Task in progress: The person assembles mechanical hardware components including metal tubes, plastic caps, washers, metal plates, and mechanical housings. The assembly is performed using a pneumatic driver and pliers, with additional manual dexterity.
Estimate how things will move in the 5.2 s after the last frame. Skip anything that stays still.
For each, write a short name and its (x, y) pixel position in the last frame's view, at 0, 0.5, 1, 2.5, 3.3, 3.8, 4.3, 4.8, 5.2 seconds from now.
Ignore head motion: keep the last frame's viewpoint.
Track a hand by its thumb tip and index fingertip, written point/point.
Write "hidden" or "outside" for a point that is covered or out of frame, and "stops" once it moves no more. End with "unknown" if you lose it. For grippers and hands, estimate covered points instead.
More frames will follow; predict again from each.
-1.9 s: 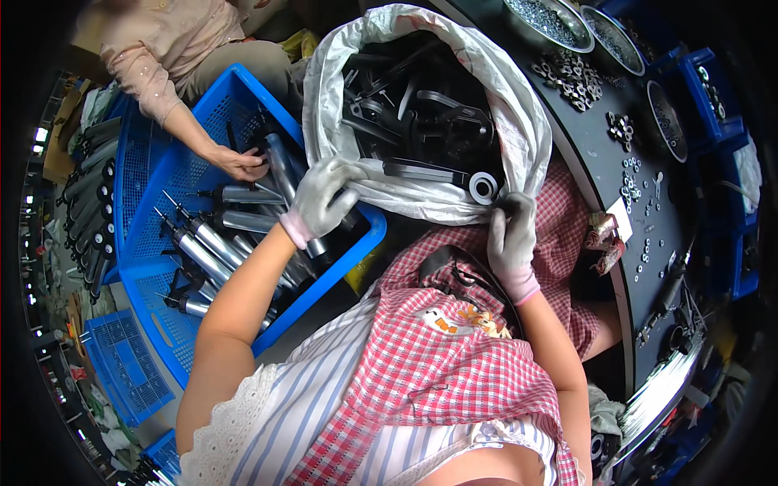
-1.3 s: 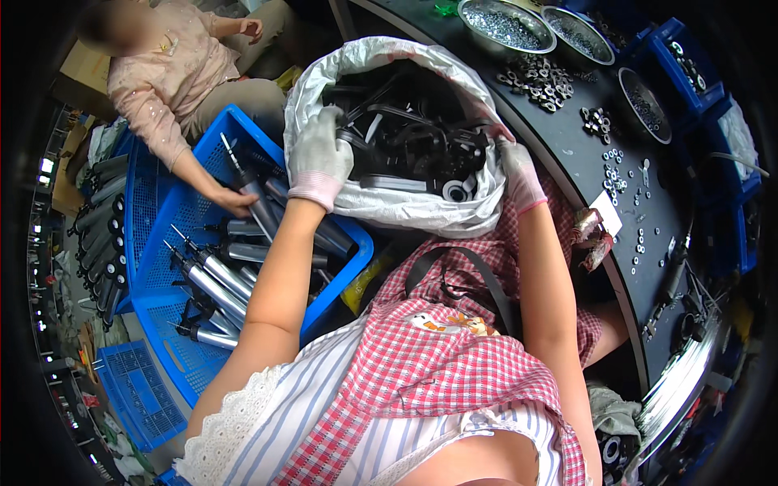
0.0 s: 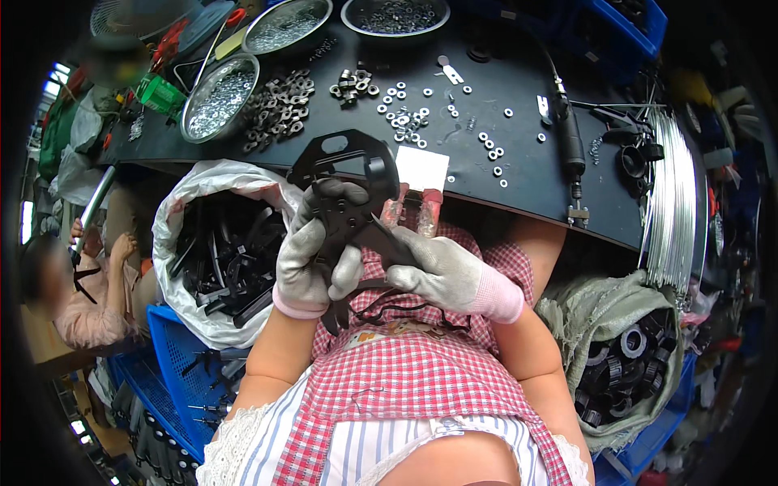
black caulking gun handle frame: (350, 213) (332, 130) (495, 114) (410, 117) (424, 121) (428, 133) (318, 198) (380, 135) (455, 141)
small metal spring: hidden (465, 108) (526, 146) (422, 138) (442, 143) (444, 148) (420, 153) (394, 159) (479, 167)
flat metal release plate: (543, 109) (543, 109) (543, 109) (545, 105) (459, 176) (463, 162) (350, 226) (415, 170) (481, 184)
small metal push block: hidden hidden hidden hidden hidden hidden (380, 87) (452, 112) (498, 147)
left hand: (295, 225)/(332, 179) (293, 112)/(329, 79) (496, 160)/(503, 125) (416, 154)/(420, 131) (433, 153)/(434, 128) (445, 191)/(437, 148) (344, 247)/(322, 204) (390, 195)/(368, 139) (467, 210)/(477, 136)
right hand: (387, 272)/(387, 248) (467, 115)/(469, 109) (521, 159)/(531, 146) (544, 116)/(550, 98) (457, 177)/(458, 121) (456, 157)/(525, 104) (373, 104)/(391, 80) (446, 119)/(439, 106) (500, 164)/(496, 143)

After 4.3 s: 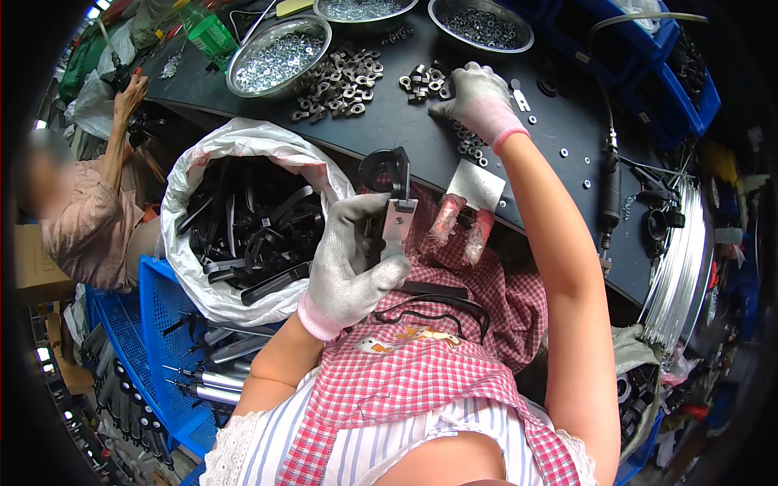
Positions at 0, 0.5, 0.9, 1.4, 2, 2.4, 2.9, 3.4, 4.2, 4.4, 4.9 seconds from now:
black caulking gun handle frame: (383, 194) (474, 151) (545, 181) (566, 187) (550, 211) (566, 218) (625, 221) (566, 176) (564, 174) (565, 174) (526, 148)
small metal spring: (505, 180) (481, 180) (559, 212) hidden hidden hidden hidden hidden hidden hidden hidden
flat metal release plate: (397, 227) (473, 207) (566, 257) (582, 255) (567, 261) (585, 269) (644, 295) (581, 249) (568, 246) (566, 242) (530, 215)
small metal push block: (447, 90) (552, 154) (581, 199) hidden hidden hidden hidden hidden hidden hidden hidden
long steel rod: hidden hidden hidden hidden hidden (674, 286) (670, 279) (611, 215) (601, 215) (602, 215) (722, 253)
left hand: (401, 253)/(383, 201) (460, 211)/(466, 153) (527, 244)/(576, 189) (534, 239)/(602, 191) (517, 236)/(572, 207) (535, 249)/(588, 219) (585, 260)/(645, 232) (538, 219)/(584, 189) (532, 215)/(581, 169) (528, 212)/(578, 180) (505, 208)/(528, 129)
right hand: (437, 106)/(459, 86) (542, 157)/(543, 144) (575, 214)/(583, 197) (583, 203)/(589, 198) (670, 274)/(676, 273) (674, 278)/(678, 278) (689, 251)/(666, 222) (582, 202)/(570, 197) (581, 190)/(572, 179) (579, 192)/(571, 178) (722, 264)/(715, 227)

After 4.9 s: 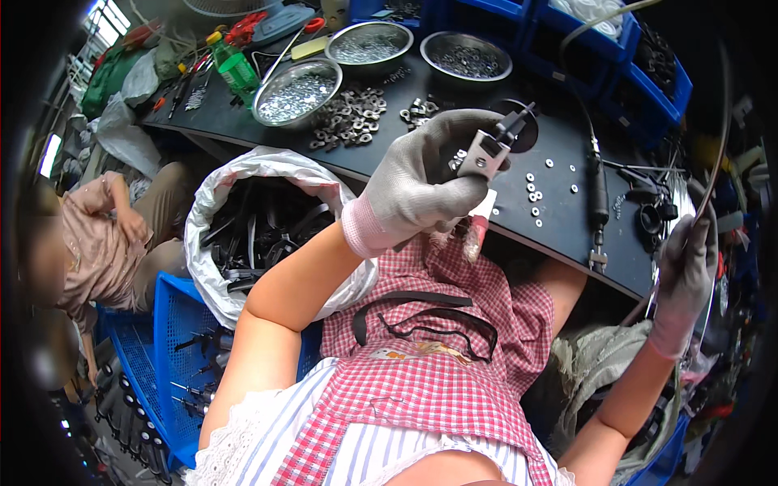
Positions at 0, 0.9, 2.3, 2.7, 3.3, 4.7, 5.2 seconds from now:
black caulking gun handle frame: (492, 140) (501, 231) (516, 222) (394, 194) (451, 237) (371, 191) (473, 213)
flat metal release plate: (481, 160) (473, 205) (484, 201) hidden hidden hidden (437, 188)
small metal push block: hidden (515, 215) (530, 209) hidden hidden hidden (483, 186)
long steel rod: (705, 207) (570, 253) (582, 252) (611, 307) (625, 343) (642, 281) (534, 199)
left hand: (480, 186)/(494, 128) (441, 200)/(522, 199) (474, 194)/(529, 214) (393, 179)/(415, 166) (438, 200)/(464, 191) (381, 198)/(377, 162) (413, 170)/(481, 192)
right hand: (706, 215)/(694, 187) (638, 287)/(637, 270) (631, 292)/(632, 270) (609, 313)/(604, 292) (608, 344)/(606, 322) (696, 319)/(665, 297) (726, 297)/(705, 268)

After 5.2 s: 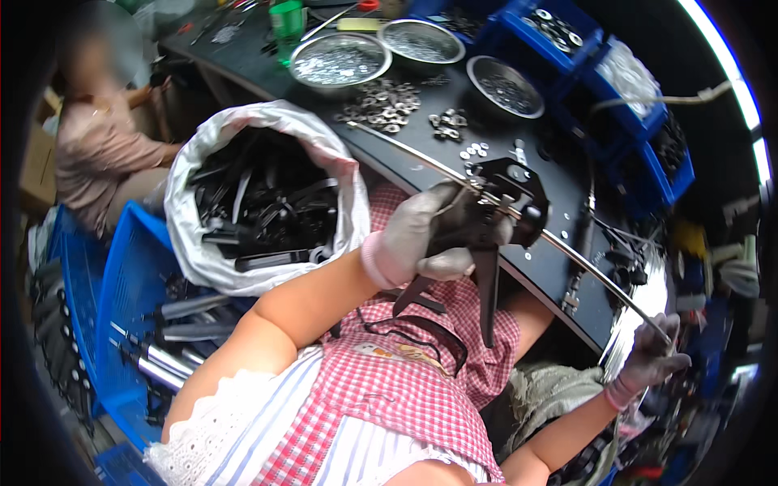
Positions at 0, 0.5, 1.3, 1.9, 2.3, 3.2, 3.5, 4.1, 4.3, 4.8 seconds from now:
black caulking gun handle frame: (489, 225) (542, 278) (672, 454) (632, 407) (480, 314) (447, 276) (445, 264) stops
flat metal release plate: (462, 194) (507, 255) hidden hidden hidden hidden hidden hidden hidden hidden
small metal push block: (504, 204) (540, 275) hidden hidden hidden hidden hidden hidden hidden hidden
long steel rod: (535, 228) (459, 251) (720, 226) (565, 360) hidden hidden hidden (464, 242) stops
black ribbed plastic cap: hidden hidden hidden hidden hidden hidden hidden (579, 386) (565, 388) (605, 380)
left hand: (446, 172)/(500, 209) (508, 240)/(540, 254) (572, 400)/(581, 388) (424, 312)/(396, 307) (420, 313)/(399, 309) (453, 258)/(472, 232) (456, 257)/(470, 233) (451, 156)/(444, 145) (429, 154)/(421, 145) (442, 153)/(435, 146)
right hand: (682, 349)/(665, 321) (638, 276)/(609, 303) (686, 442)/(698, 433) (694, 383)/(673, 390) (504, 234)/(519, 218) (563, 433)/(583, 424) (588, 437)/(606, 430) (622, 401)/(657, 358) (606, 447)/(634, 430) (621, 373)/(659, 355)

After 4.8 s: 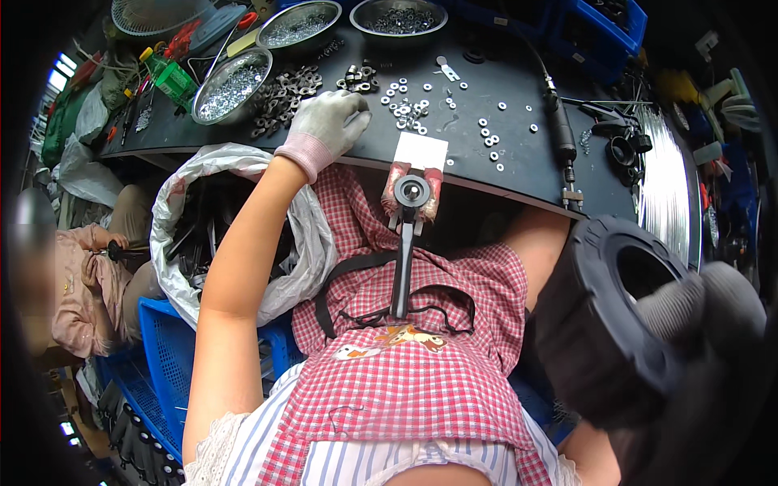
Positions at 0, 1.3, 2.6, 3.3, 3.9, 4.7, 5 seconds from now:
black ribbed plastic cap: (614, 318) (584, 229) (579, 257) (577, 249) (584, 234) (585, 232) (587, 240)
bunch of coil springs: hidden hidden hidden hidden (344, 47) (349, 69) (349, 69)
left hand: (367, 115)/(360, 111) (395, 14)/(397, 7) unknown
right hand: (640, 297)/(683, 267) (571, 220)/(579, 207) (574, 246)/(581, 237) (571, 238)/(581, 227) (578, 222)/(587, 217) (579, 215)/(590, 214) (581, 221)/(592, 218)

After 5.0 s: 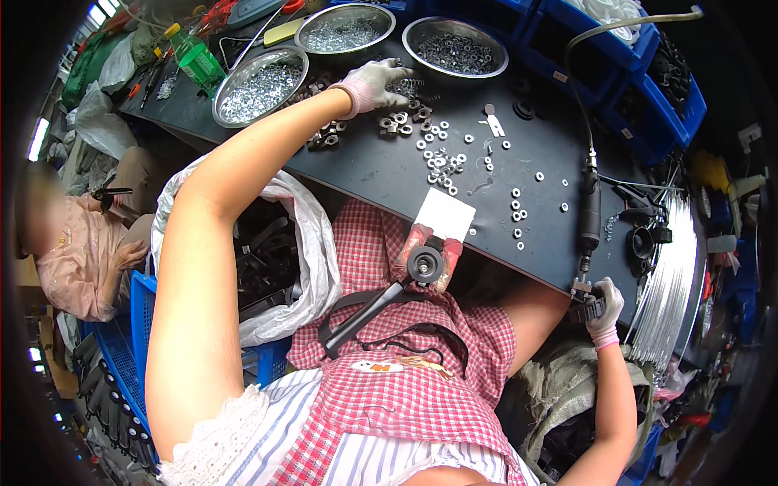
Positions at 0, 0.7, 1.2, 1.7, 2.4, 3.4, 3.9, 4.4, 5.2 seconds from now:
black ribbed plastic cap: (587, 310) (473, 354) (441, 341) (482, 304) (500, 238) (382, 237) (371, 234) (418, 259) (437, 254)
steel coil spring: hidden hidden (411, 222) (426, 240) (429, 257) stops
black round disc washer: (524, 109) (524, 109) (524, 109) (524, 109) (524, 109) (509, 113) (471, 126) hidden hidden
left hand: (401, 105)/(406, 73) (383, 54)/(382, 46) (397, 215)/(412, 205) (431, 247)/(429, 233) (437, 275)/(434, 200) (360, 216)/(374, 205) (351, 215)/(363, 204) (388, 230)/(415, 212) (442, 314)/(431, 201)
right hand: (587, 292)/(598, 290) (476, 361)/(489, 353) (444, 322)/(431, 312) (490, 301)/(484, 286) (506, 241)/(498, 221) (502, 106)/(515, 86) (476, 144)/(474, 126) (410, 287)/(428, 231) (418, 278)/(456, 225)

